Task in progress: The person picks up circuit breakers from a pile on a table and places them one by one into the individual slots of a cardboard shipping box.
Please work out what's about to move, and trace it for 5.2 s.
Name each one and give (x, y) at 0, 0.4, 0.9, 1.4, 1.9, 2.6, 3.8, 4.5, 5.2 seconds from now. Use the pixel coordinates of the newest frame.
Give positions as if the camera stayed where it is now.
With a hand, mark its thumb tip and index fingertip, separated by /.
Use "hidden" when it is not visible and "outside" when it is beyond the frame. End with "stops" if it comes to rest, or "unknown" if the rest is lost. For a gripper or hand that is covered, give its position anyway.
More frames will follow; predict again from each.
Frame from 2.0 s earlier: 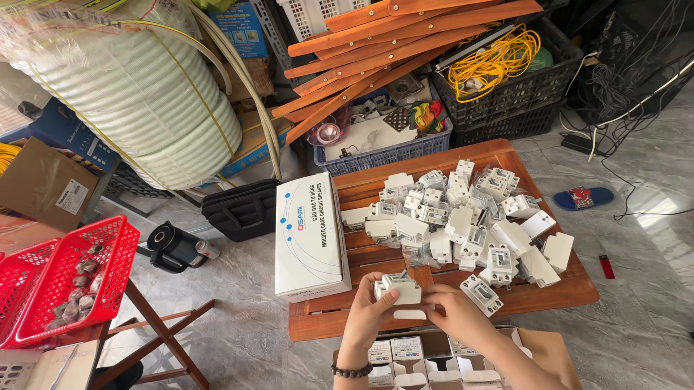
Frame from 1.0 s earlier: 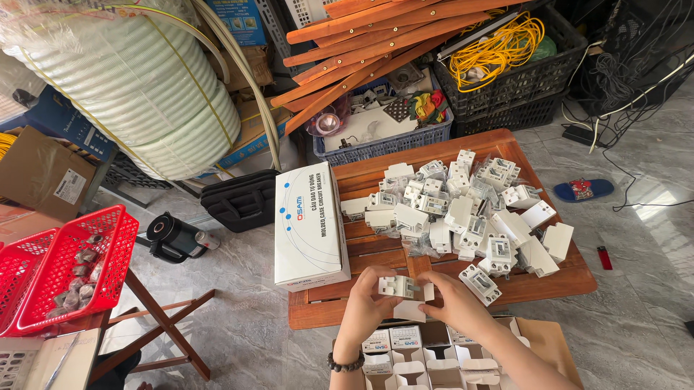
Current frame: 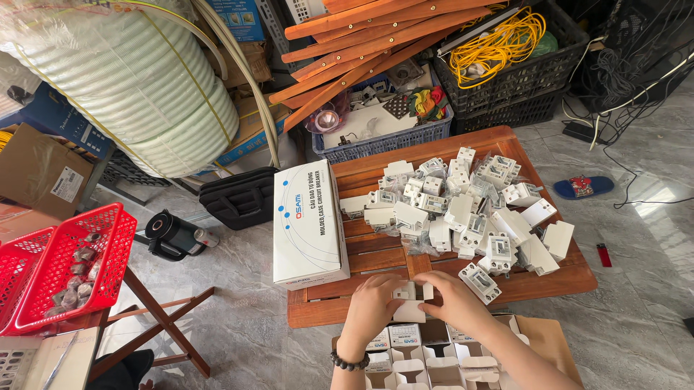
small white cardboard box: (411, 307) (409, 303) (408, 297) (409, 296) (417, 291) (420, 294) stops
left hand: (399, 302)/(405, 284) (379, 280)/(383, 268) (389, 285)/(394, 279) (403, 300)/(402, 285) (411, 289)/(412, 273) (413, 305)/(418, 280) (408, 280)/(410, 284) (409, 278)/(405, 270) (413, 279)/(414, 281)
right hand: (419, 307)/(414, 280) (420, 308)/(412, 282) (422, 303)/(412, 276) (426, 307)/(411, 280) (425, 293)/(418, 273) (426, 301)/(420, 279) (426, 281)/(421, 280) stops

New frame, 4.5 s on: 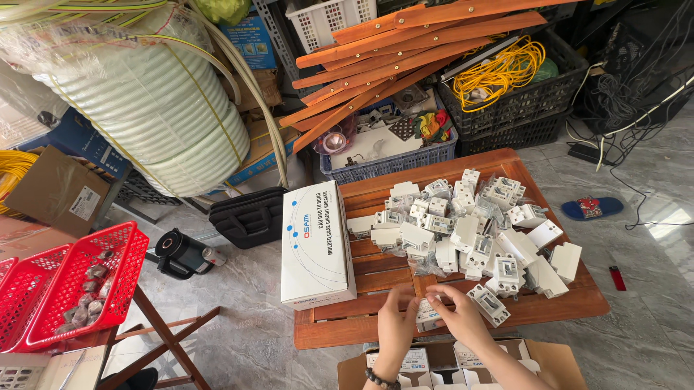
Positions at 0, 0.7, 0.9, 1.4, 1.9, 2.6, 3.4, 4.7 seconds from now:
small white cardboard box: (427, 313) (431, 313) (432, 315) (426, 310) (432, 335) (436, 351) (476, 345) (446, 358)
left hand: (417, 298)/(413, 290) (421, 299)/(422, 301) (422, 299)/(424, 301) (426, 326)/(425, 295) (425, 355)/(416, 323) (429, 367)/(438, 353) (474, 352)/(463, 329) (413, 345)/(408, 344)
right hand: (429, 297)/(425, 291) (430, 297)/(428, 298) (430, 299)/(429, 300) (434, 302)/(427, 295) (450, 335)/(443, 315) (454, 353)/(449, 343) (489, 347)/(478, 330) (450, 352)/(442, 322)

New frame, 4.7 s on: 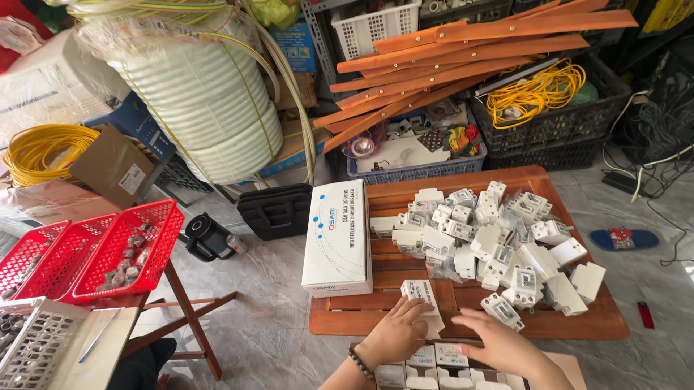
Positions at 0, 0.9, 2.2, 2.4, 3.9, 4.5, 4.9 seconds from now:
small white cardboard box: (422, 299) (416, 290) (414, 281) stops
white circuit breaker: (438, 241) (438, 241) (444, 246) (444, 249) (457, 304) stops
left hand: (422, 338)/(418, 336) (404, 301)/(426, 287) (423, 251)/(442, 232) (431, 261)/(439, 236) (445, 304)/(449, 294) (466, 313)/(445, 298) (444, 298)/(447, 294)
right hand: (458, 348)/(452, 320) (462, 358)/(460, 330) (460, 361)/(459, 332) (458, 359)/(459, 330) (472, 316)/(468, 284) (472, 322)/(472, 294) (466, 324)/(468, 293)

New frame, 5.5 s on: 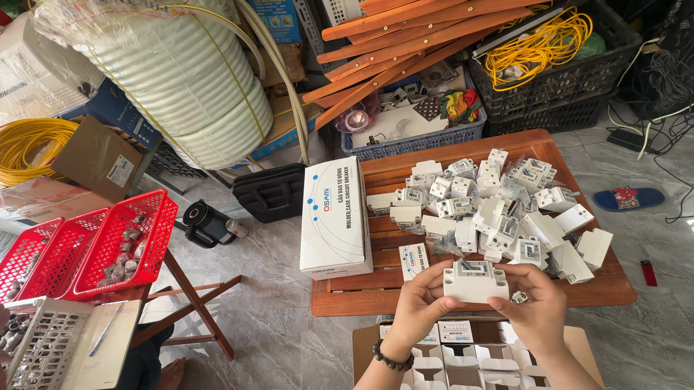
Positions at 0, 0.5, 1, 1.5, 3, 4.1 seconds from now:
white circuit breaker: (475, 284) (471, 292) (462, 291) (462, 282) (469, 273) (463, 284)
left hand: (454, 300)/(452, 264) (467, 303)/(458, 263) (460, 302)/(452, 275) (455, 296)/(442, 265) (440, 288)/(436, 266) (446, 283)/(454, 268)
right hand: (489, 299)/(499, 272) (499, 289)/(477, 281) (478, 288)/(474, 269) (477, 314)/(484, 274) (497, 294)/(499, 267) (454, 309)/(481, 293)

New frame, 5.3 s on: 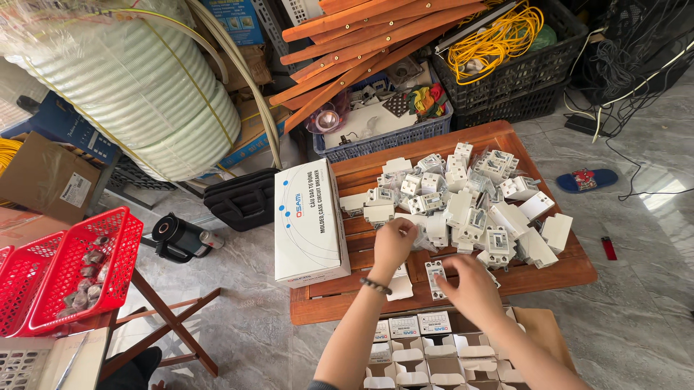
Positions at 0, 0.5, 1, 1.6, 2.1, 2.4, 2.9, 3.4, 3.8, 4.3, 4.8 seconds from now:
small clear bag of screws: (410, 232) (429, 250) (430, 257) (428, 287) (437, 290) (448, 278) (446, 282) (431, 279) (433, 278) (430, 287) (436, 288)
left hand: (415, 228)/(415, 234) (426, 259)/(409, 244) (423, 266)/(428, 262) (420, 272)/(422, 273) (426, 262)/(427, 254) (443, 297)/(442, 293) (440, 298)/(436, 303) (417, 279)/(423, 277) (420, 276)/(423, 272) (417, 272)/(420, 270) (425, 291)/(431, 293)
right hand: (435, 279)/(443, 266) (447, 257)/(443, 250) (433, 270)/(431, 243) (461, 242)/(414, 253) (435, 272)/(418, 270) (450, 252)/(416, 254) (450, 256)/(419, 256) (472, 258)/(418, 273) (463, 259)/(418, 267) (435, 283)/(425, 275) (448, 280)/(433, 269)

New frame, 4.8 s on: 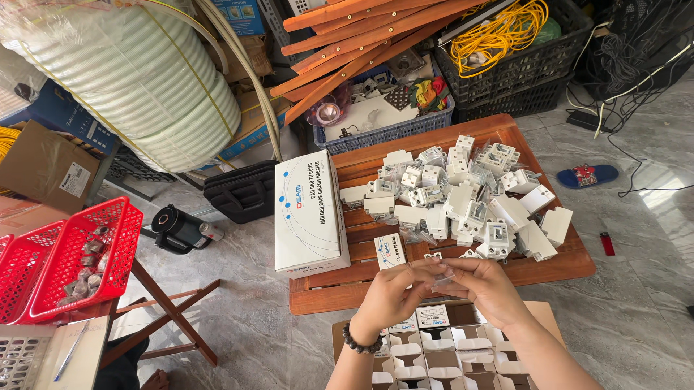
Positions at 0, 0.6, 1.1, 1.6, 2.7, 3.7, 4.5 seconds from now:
small white cardboard box: (390, 252) (390, 252) (391, 272) (403, 283) (408, 290) (404, 278) (402, 284)
white circuit breaker: (435, 263) (435, 263) (435, 263) (435, 263) (435, 263) (441, 262) (390, 262)
small clear bag of screws: (438, 278) (417, 259) (401, 251) (411, 269) hidden hidden hidden
left hand: (427, 281)/(433, 283) (404, 262)/(414, 264) (391, 255)/(393, 245) (405, 265)/(411, 260) (395, 281)/(400, 278) (399, 267)/(406, 260) (397, 274)/(378, 260)
right hand: (449, 272)/(435, 261) (421, 254)/(403, 256) (402, 272)/(404, 277) (417, 279)/(413, 283) (417, 300)/(414, 271) (438, 277)/(445, 238) (410, 283)/(412, 273)

